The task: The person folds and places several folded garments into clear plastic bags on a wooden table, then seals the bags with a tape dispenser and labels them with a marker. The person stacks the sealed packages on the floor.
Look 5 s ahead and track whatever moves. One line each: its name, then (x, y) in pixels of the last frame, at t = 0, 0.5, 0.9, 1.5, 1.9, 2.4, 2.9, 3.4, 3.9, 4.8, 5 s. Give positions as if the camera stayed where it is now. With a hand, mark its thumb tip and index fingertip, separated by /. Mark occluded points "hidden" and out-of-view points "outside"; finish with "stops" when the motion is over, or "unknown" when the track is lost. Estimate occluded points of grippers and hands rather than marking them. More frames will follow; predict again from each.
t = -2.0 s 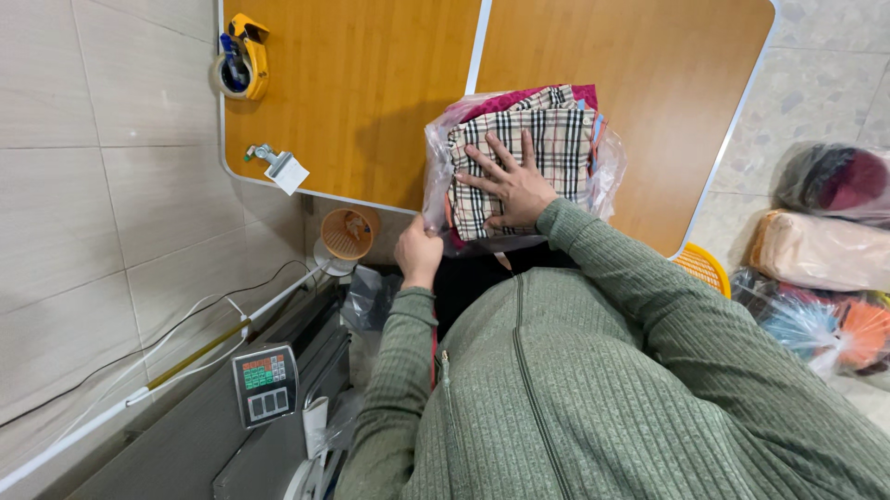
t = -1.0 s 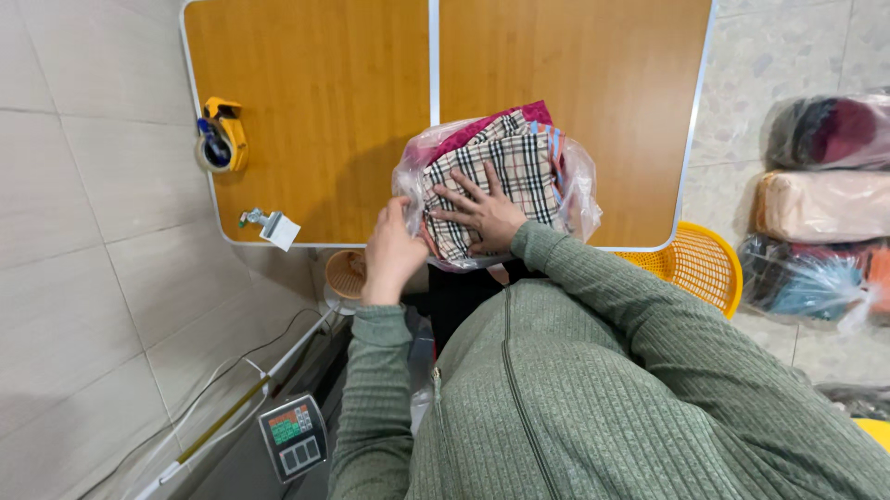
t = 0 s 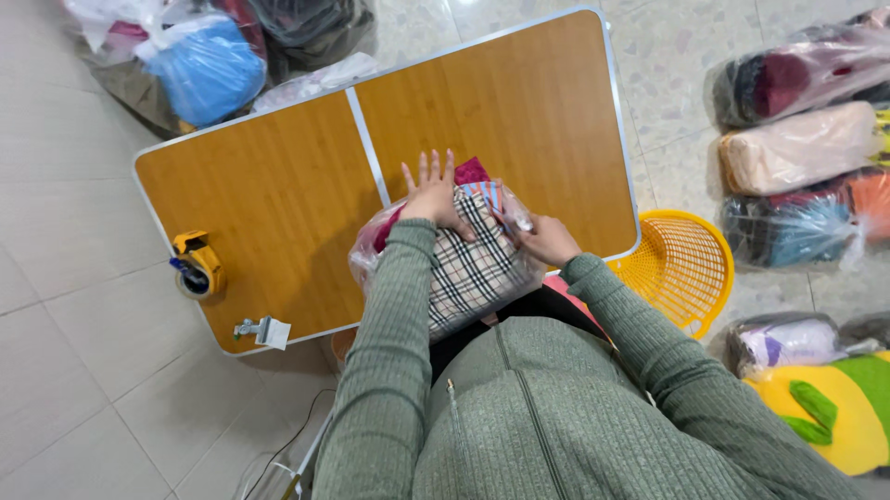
clear plastic bag: (448, 260) (453, 249) (439, 255) (423, 259) (416, 260) (416, 271) (416, 272) (406, 270) (397, 277) (400, 315) (398, 316)
stack of folded garments with plaid top: (456, 254) (457, 259) (441, 262) (416, 269) (412, 271) (404, 282) (404, 283) (396, 280) (385, 286) (385, 340) (382, 344)
left hand: (468, 242)/(446, 151) (465, 234)/(487, 220) (469, 226)/(465, 208) (464, 301)/(441, 243) (420, 291)/(373, 272) (367, 285)/(348, 275) (388, 282)/(345, 292) (469, 287)/(450, 246) (451, 288)/(439, 250) (305, 333)/(312, 320) (303, 334)/(312, 322)
right hand: (523, 231)/(524, 226) (525, 212)/(519, 218) (490, 252)/(491, 264) (526, 228)/(514, 224) (489, 233)/(482, 250) (484, 265)/(480, 264) (476, 272)/(481, 272) (500, 265)/(491, 277) (438, 319)/(455, 287) (492, 288)/(480, 268) (488, 288)/(474, 265)

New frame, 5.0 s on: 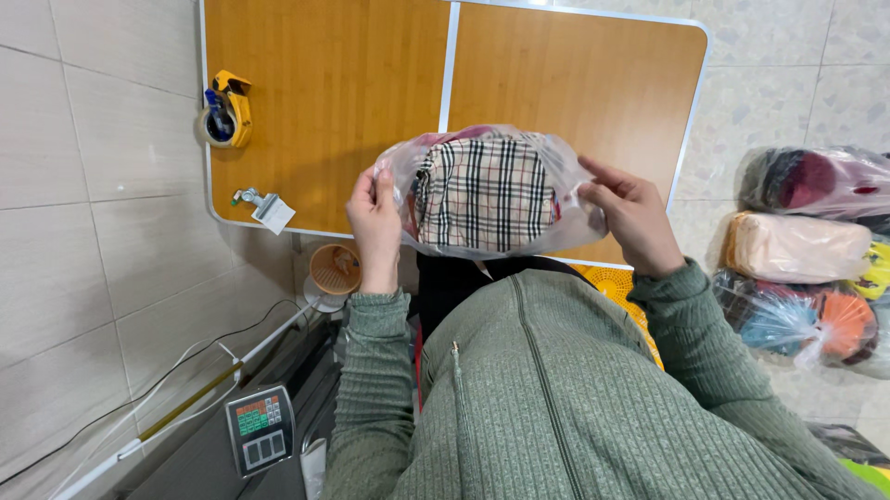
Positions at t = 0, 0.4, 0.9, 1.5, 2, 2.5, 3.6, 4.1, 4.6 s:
clear plastic bag: (484, 192) (484, 190) (493, 189) (515, 168) (527, 161) (515, 158) (508, 151) (507, 154) (504, 165)
stack of folded garments with plaid top: (483, 192) (487, 191) (485, 186) (508, 176) (503, 179) (503, 158) (497, 177) (500, 177) (503, 168)
left hand: (385, 173)/(393, 169) (418, 191)/(385, 164) (412, 177)/(399, 160) (442, 166)/(433, 151) (438, 162)/(435, 153) (437, 148)/(431, 140) (530, 219)/(554, 155) (513, 213)/(501, 134) (509, 201)/(517, 166)
right hand: (588, 190)/(577, 170) (562, 184)/(578, 144) (470, 237)/(428, 179) (464, 219)/(439, 179) (489, 232)/(439, 177) (557, 190)/(584, 122) (580, 168)/(601, 162) (584, 160)/(594, 165) (578, 174)/(571, 159)

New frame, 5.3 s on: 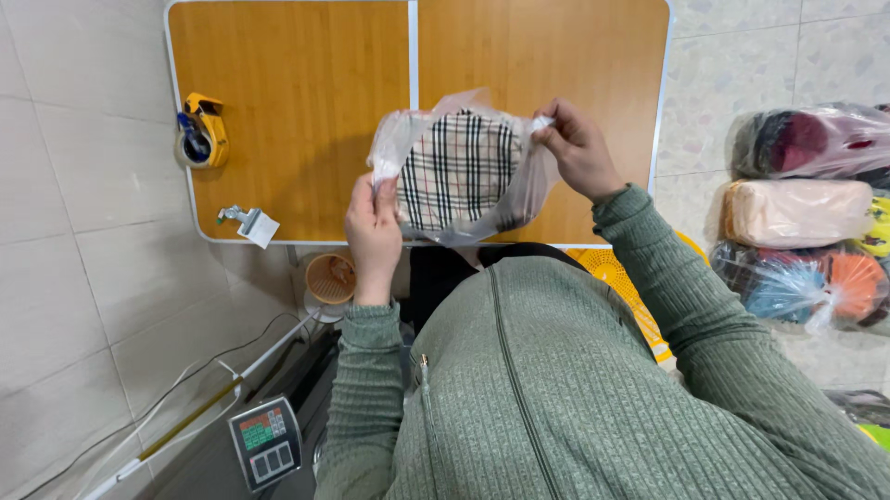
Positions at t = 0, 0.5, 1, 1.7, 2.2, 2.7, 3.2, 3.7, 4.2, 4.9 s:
clear plastic bag: (462, 169) (459, 175) (423, 161) (441, 164) (398, 138) (415, 127) (492, 142) (509, 121) (526, 113) (515, 115)
stack of folded garments with plaid top: (460, 169) (458, 180) (423, 163) (457, 162) (447, 151) (467, 153) (481, 147) (504, 124) (505, 126) (460, 167)
left hand: (387, 181)/(390, 183) (455, 178)/(455, 151) (462, 197)/(447, 169) (418, 166)/(408, 160) (422, 172)/(415, 163) (408, 164)/(398, 157) (436, 164)/(422, 156) (425, 134)/(421, 134) (549, 140)/(565, 121) (533, 157)/(533, 155)
right hand: (541, 131)/(540, 130) (466, 141)/(472, 130) (473, 143)/(477, 131) (458, 176)/(451, 154) (409, 171)/(385, 135) (433, 185)/(411, 140) (594, 183)/(618, 146) (595, 133)/(604, 142) (607, 121)/(610, 115) (589, 148)/(588, 146)

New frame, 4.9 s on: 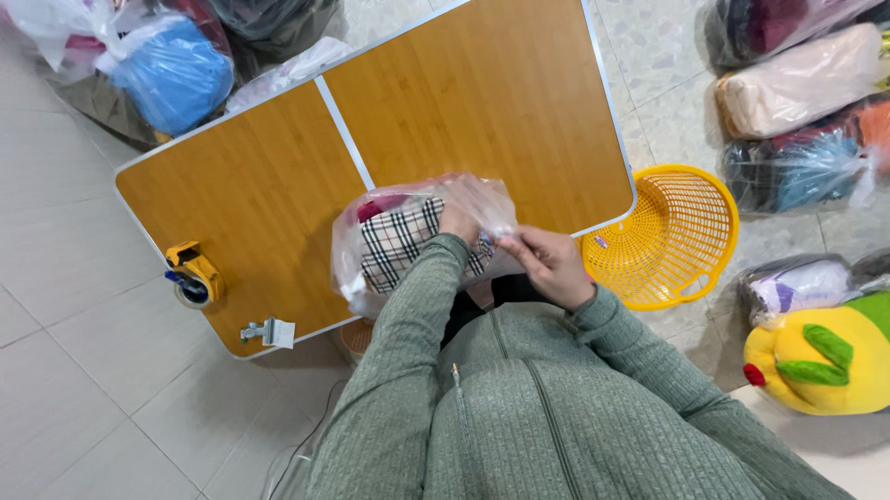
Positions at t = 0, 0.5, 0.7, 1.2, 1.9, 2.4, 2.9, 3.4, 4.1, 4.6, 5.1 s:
clear plastic bag: (423, 240) (404, 261) (390, 279) (386, 279) (385, 275) (384, 296) (384, 296) (380, 266) (382, 260) (384, 256) (377, 259)
stack of folded garments with plaid top: (416, 242) (412, 248) (405, 258) (407, 255) (397, 254) (378, 299) (383, 300) (391, 258) (394, 251) (391, 249) (406, 236)
left hand: (479, 206)/(479, 201) (432, 255)/(440, 229) (410, 271)/(394, 230) (367, 236)/(365, 228) (440, 264)/(412, 213) (313, 327)/(304, 323) (370, 314)/(353, 306) (409, 286)/(370, 240) (407, 271)/(374, 234) (340, 290)/(329, 289) (375, 311)/(364, 295)
right hand: (505, 245)/(505, 237) (472, 278)/(473, 246) (454, 277)/(457, 250) (462, 264)/(472, 240) (464, 263)/(481, 244) (465, 271)/(469, 253) (414, 284)/(406, 276) (429, 289)/(426, 260) (409, 285)/(404, 261) (405, 279)/(366, 266) (375, 272)/(342, 252)

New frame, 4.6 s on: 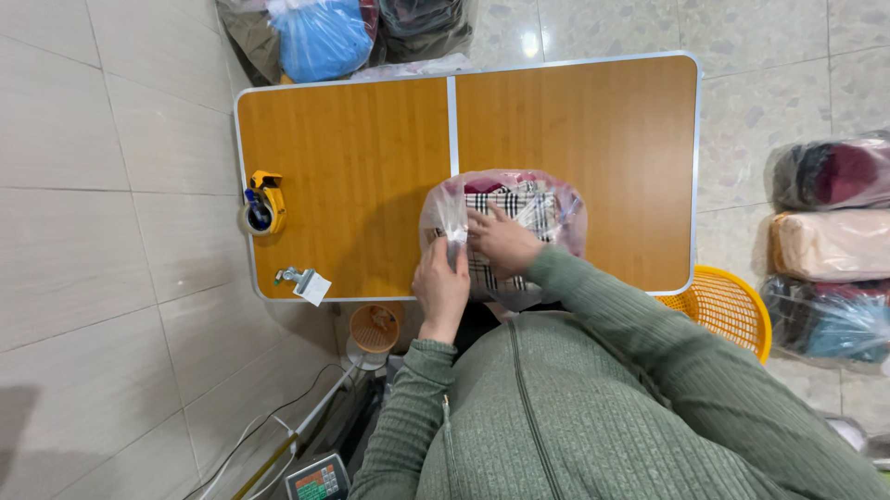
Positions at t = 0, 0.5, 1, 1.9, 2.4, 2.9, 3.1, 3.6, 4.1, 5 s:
clear plastic bag: (502, 233) (518, 225) (529, 234) (552, 232) (546, 235) (540, 248) (538, 250) (518, 245) (507, 257) (498, 248)
stack of folded garments with plaid top: (501, 233) (514, 228) (526, 232) (549, 231) (544, 234) (539, 248) (537, 250) (516, 243) (498, 256) (498, 245)
left hand: (463, 246)/(450, 242) (497, 272)/(491, 255) (515, 255)/(510, 247) (531, 254)/(549, 247) (539, 255)/(539, 231) (517, 244)/(533, 228) (518, 251)/(525, 237) (415, 255)/(420, 257) (403, 267)/(399, 261) (520, 257)/(503, 208)
right hand: (503, 265)/(470, 241) (471, 251)/(448, 223) (538, 262)/(544, 211) (551, 244)/(555, 237) (514, 218)/(526, 197) (541, 255)/(543, 189) (544, 252)/(547, 235) (613, 236)/(624, 239) (606, 244)/(636, 244) (508, 205)/(513, 200)

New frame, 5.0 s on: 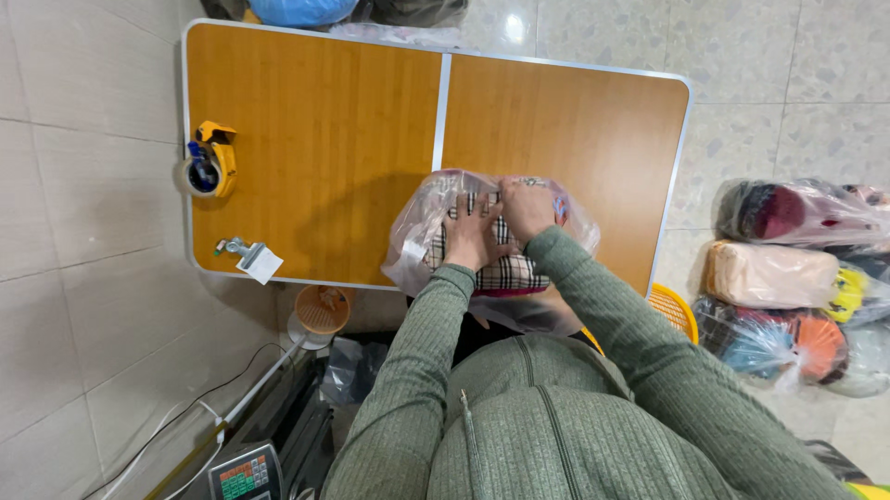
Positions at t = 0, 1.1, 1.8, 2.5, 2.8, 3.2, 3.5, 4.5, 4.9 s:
left hand: (514, 254)/(502, 201) (515, 256)/(500, 200) (495, 282)/(501, 247) (489, 284)/(492, 278) (487, 249)/(490, 246) (483, 240)/(484, 231) (491, 242)/(496, 229) (473, 263)/(476, 254) (477, 262)/(473, 252)
right hand: (507, 199)/(512, 194) (508, 207)/(501, 190) (506, 228)/(498, 201) (499, 227)/(494, 209) (499, 233)/(494, 214) (501, 251)/(496, 216) (510, 234)/(497, 209) (512, 249)/(506, 228) (514, 249)/(502, 226)

